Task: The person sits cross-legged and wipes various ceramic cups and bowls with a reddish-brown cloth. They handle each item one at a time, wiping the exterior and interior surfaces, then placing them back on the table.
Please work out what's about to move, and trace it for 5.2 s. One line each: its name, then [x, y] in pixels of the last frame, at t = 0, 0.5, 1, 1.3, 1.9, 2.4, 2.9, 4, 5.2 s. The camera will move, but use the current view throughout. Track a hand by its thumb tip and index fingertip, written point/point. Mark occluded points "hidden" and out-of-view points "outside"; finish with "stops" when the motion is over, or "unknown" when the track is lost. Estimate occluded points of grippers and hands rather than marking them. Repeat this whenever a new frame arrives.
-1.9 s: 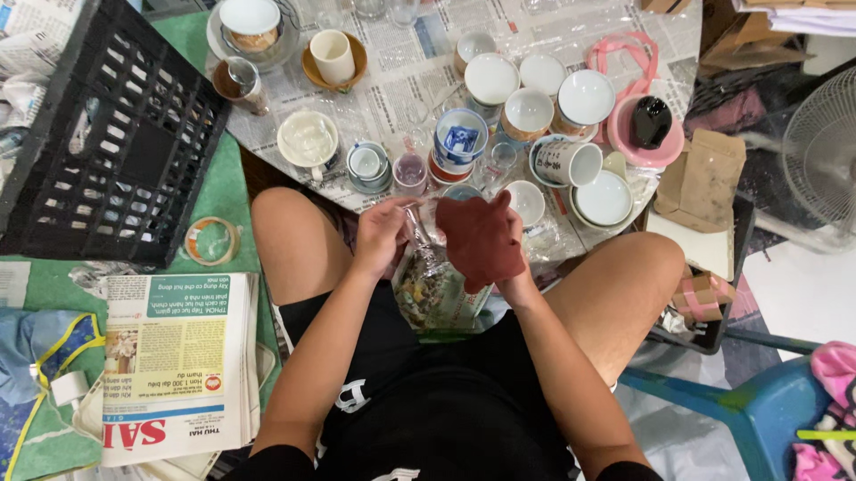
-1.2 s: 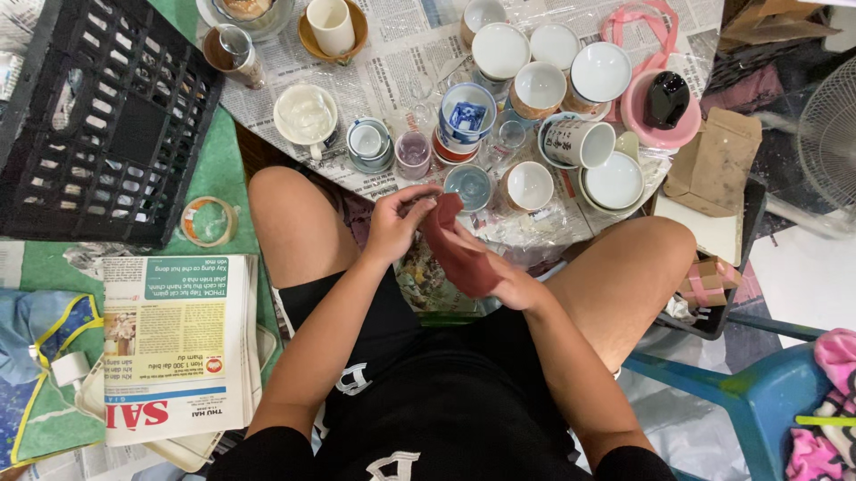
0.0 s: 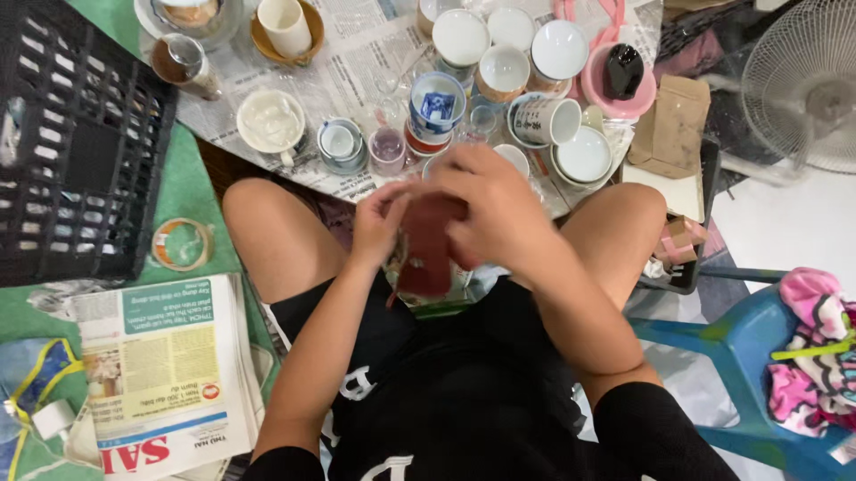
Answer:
reddish-brown cloth: [429, 243] [419, 215] [465, 259] [466, 244] [444, 232] [472, 242] [468, 239] [442, 217] [448, 228]
small clear glass: hidden hidden [421, 237] [434, 228] [411, 210] [435, 222] [426, 221] hidden [422, 221]
left hand: [407, 196]/[414, 186] [407, 202]/[407, 184] [440, 248]/[438, 216] [453, 235]/[441, 217] [426, 202]/[424, 203] [450, 240]/[441, 211] [444, 226]/[440, 199] [416, 189]/[447, 181] [441, 227]/[441, 197]
right hand: [453, 225]/[424, 191] [431, 243]/[448, 195] [462, 271]/[442, 245] [449, 265]/[448, 248] [462, 244]/[471, 196] [496, 197]/[473, 203] [510, 214]/[487, 197] [484, 228]/[480, 193] [440, 260]/[439, 226]

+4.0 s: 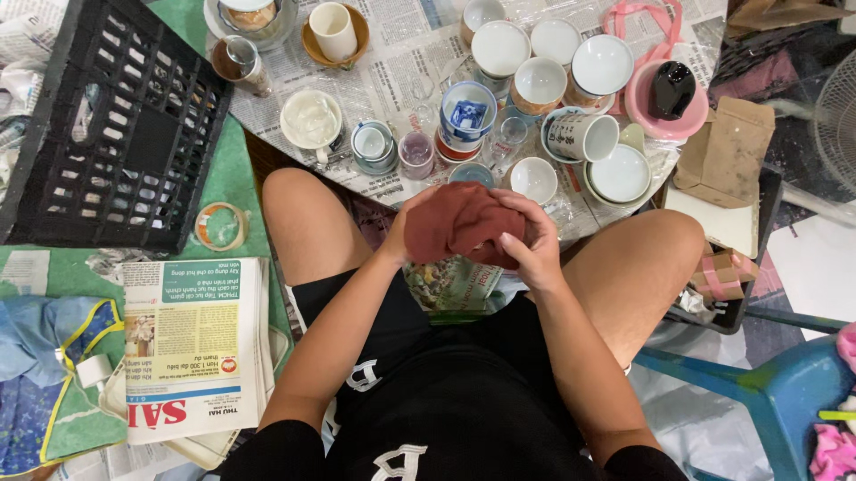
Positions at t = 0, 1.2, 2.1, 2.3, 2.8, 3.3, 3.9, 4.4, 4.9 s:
reddish-brown cloth: [461, 223] [470, 234] [458, 240] [468, 233] [476, 279] [483, 236] [489, 224] [501, 233] [494, 228]
left hand: [439, 193]/[471, 188] [461, 233]/[464, 203] [456, 215]/[456, 193] [458, 219]/[456, 192] [448, 225]/[456, 195] [452, 220]/[450, 192] [439, 213]/[445, 208] [464, 235]/[462, 199] [453, 209]/[448, 218]
right hand: [503, 237]/[502, 201] [458, 265]/[461, 232] [498, 253]/[477, 198] [477, 236]/[479, 195] [475, 258]/[457, 244] [489, 230]/[497, 204] [495, 235]/[508, 207] [515, 213]/[519, 196] [503, 219]/[513, 201]

